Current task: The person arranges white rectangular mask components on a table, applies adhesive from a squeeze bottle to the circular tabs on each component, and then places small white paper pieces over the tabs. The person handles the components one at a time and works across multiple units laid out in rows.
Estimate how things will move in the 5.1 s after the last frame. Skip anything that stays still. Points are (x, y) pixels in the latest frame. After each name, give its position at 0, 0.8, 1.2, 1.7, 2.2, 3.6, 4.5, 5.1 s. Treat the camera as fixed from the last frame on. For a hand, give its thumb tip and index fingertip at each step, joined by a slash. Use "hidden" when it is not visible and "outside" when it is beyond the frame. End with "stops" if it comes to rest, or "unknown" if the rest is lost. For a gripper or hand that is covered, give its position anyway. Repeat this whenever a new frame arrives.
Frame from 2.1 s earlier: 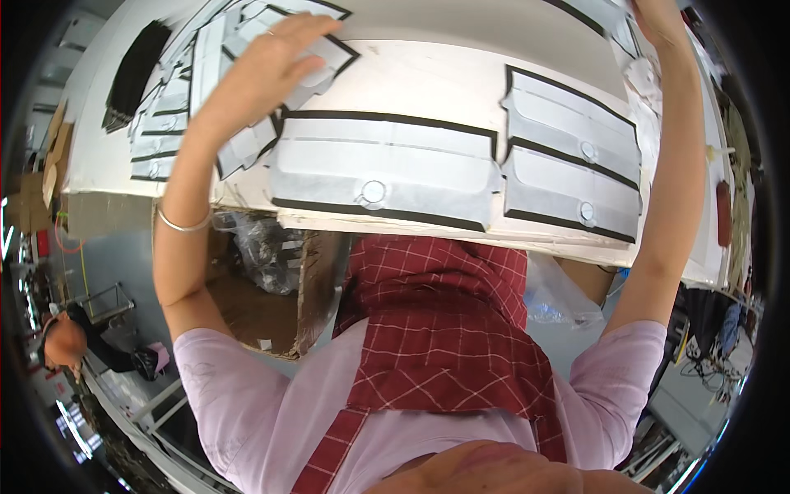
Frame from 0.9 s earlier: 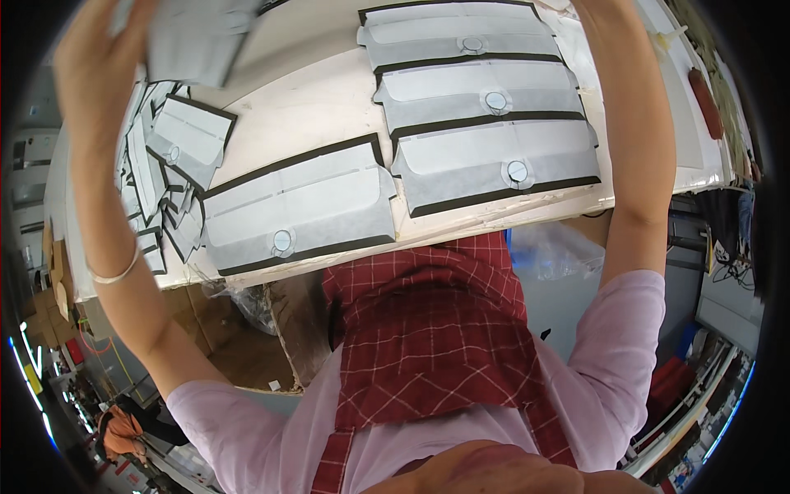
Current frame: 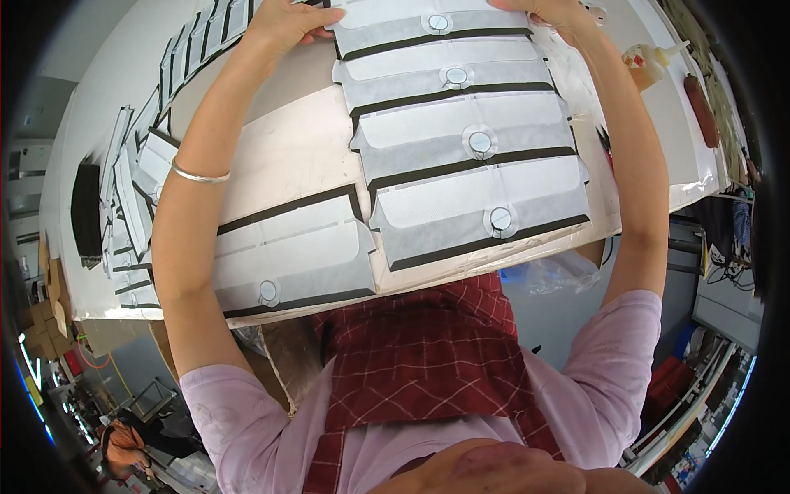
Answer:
white black-edged mask component: (432, 17) (392, 20) stops
white black-edged mask component: (158, 161) (158, 161) (195, 172) (256, 186) (281, 169) (273, 185) stops
white black-edged mask component: hidden hidden hidden hidden hidden (152, 148) (225, 155) (293, 80)
white black-edged mask component: hidden hidden hidden hidden hidden (124, 189) (148, 222) (73, 261)
left hand: (332, 14)/(321, 5) (197, 176)/(172, 136) (216, 207)/(175, 183) (209, 193)/(171, 176) (180, 179)/(148, 168) (105, 207)/(122, 172) (62, 121)/(99, 132) (42, 303)/(47, 289)
right hand: (498, 5)/outside (345, 57)/(329, 16) (214, 138)/(216, 93) (316, 77)/(302, 59) (350, 95)/(335, 70) (125, 152)/(121, 150) (122, 40)/(73, 46) (326, 47)/(327, 40)

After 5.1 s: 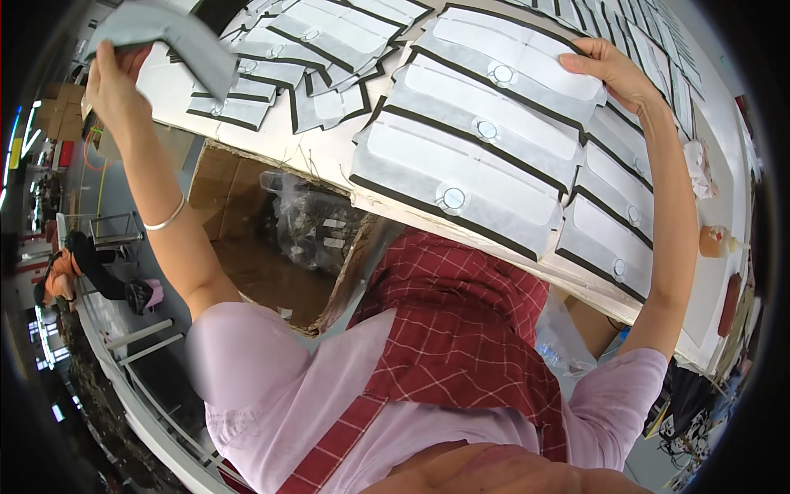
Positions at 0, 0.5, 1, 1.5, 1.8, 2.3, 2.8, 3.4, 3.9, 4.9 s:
white black-edged mask component: (506, 59) (503, 67) (488, 77) stops
white black-edged mask component: (167, 37) (166, 107) (517, 8) (550, 4) (516, 26) (508, 32) (521, 32) stops
left hand: (105, 45)/(120, 38) (93, 102)/(103, 97) unknown
right hand: (558, 63)/(550, 57) (553, 80)/(563, 75) outside outside (546, 17)/(540, 12) (534, 22)/(533, 16) (543, 33)/(538, 13) (595, 196)/(599, 148) (477, 95)/(454, 49) (302, 8)/outside

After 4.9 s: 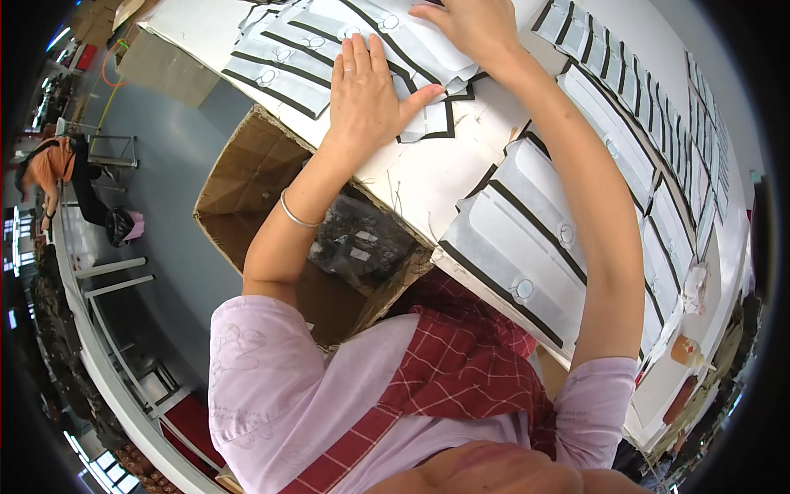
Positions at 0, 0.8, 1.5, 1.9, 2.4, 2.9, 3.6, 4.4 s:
white black-edged mask component: (422, 43) (533, 65) (604, 94) (614, 100) (671, 139) stops
white black-edged mask component: (336, 27) (336, 27) (351, 25) outside (619, 73) (688, 199) (697, 214) (697, 214)
amber glue squeeze bottle: (686, 352) (686, 352) (686, 352) (686, 352) (686, 352) (686, 352) (686, 352) (707, 399)
left hand: (438, 93)/(371, 36) (414, 74)/(360, 38) (356, 14)/outside outside (569, 33)/outside (661, 124)/(653, 114) (651, 131)/(658, 95) (591, 124)/(601, 102)

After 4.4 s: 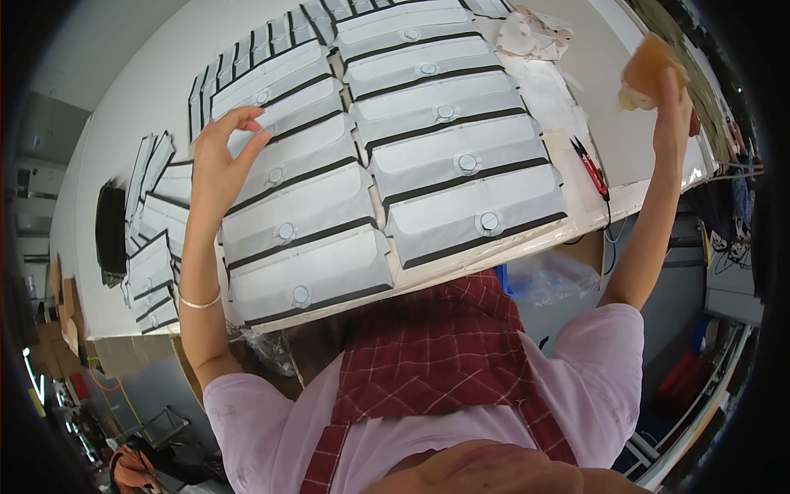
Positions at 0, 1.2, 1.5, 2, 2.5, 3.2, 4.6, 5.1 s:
amber glue squeeze bottle: (649, 72) (627, 61) (610, 51) (585, 11) (569, 11) outside (453, 5) (430, 19)
left hand: (266, 134)/(259, 113) (200, 140)/(200, 133) (203, 136)/(203, 129) (385, 74)/(382, 42) (399, 77)/(390, 41) (415, 78)/(401, 41) stops
right hand: (654, 71)/(647, 50) (620, 55)/(619, 43) (619, 48)/(610, 36) outside outside outside outside (407, 0)/outside

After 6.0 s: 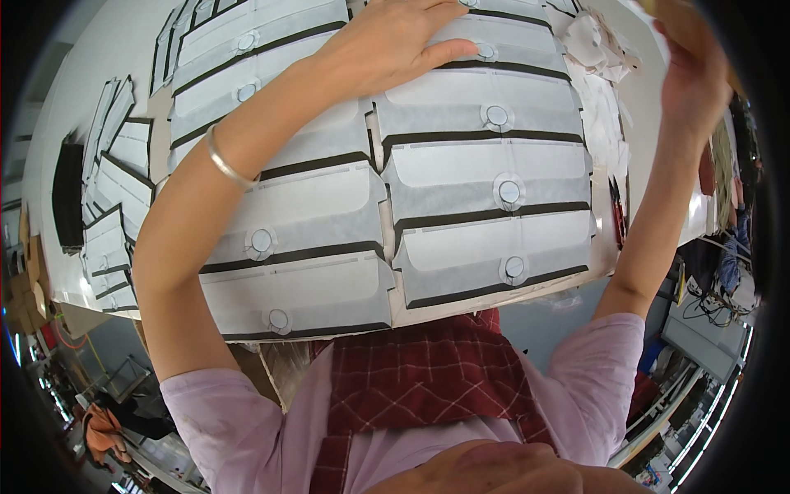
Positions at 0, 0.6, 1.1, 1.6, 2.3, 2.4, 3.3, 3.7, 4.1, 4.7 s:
amber glue squeeze bottle: (691, 31) (554, 19) (556, 29) (693, 79) (598, 88) (606, 92) (712, 160) (617, 148) (611, 150) (721, 246)
left hand: (462, 57)/(447, 8) (456, 123)/(449, 73) (458, 127)/(448, 72) (456, 176)/(458, 103) (453, 210)/(456, 133) (455, 211)/(458, 133) (446, 230)/(465, 151) (451, 278)/(466, 204) (453, 277)/(467, 203) (443, 279)/(468, 204)

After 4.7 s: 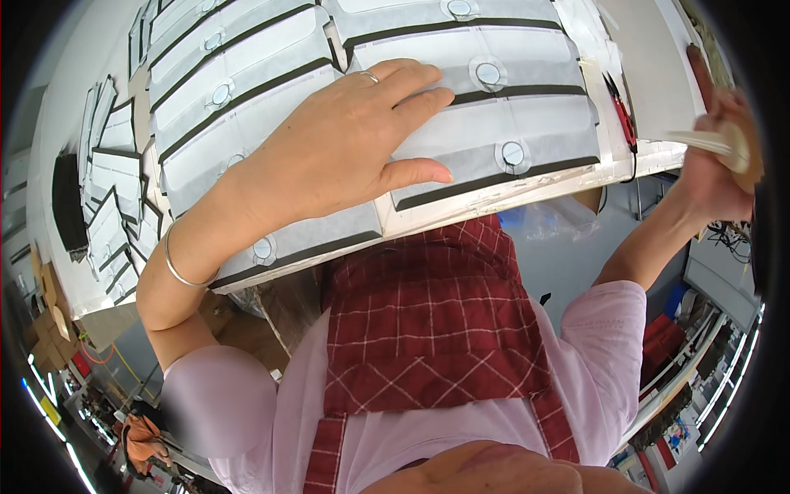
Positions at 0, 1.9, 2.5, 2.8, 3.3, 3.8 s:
amber glue squeeze bottle: (738, 142) (650, 62) (365, 39) (365, 42) outside outside
left hand: (436, 182)/(451, 97) (244, 251)/(217, 196) (317, 267)/(289, 214) (319, 269)/(288, 217) (311, 273)/(285, 217) (301, 210)/(272, 153)

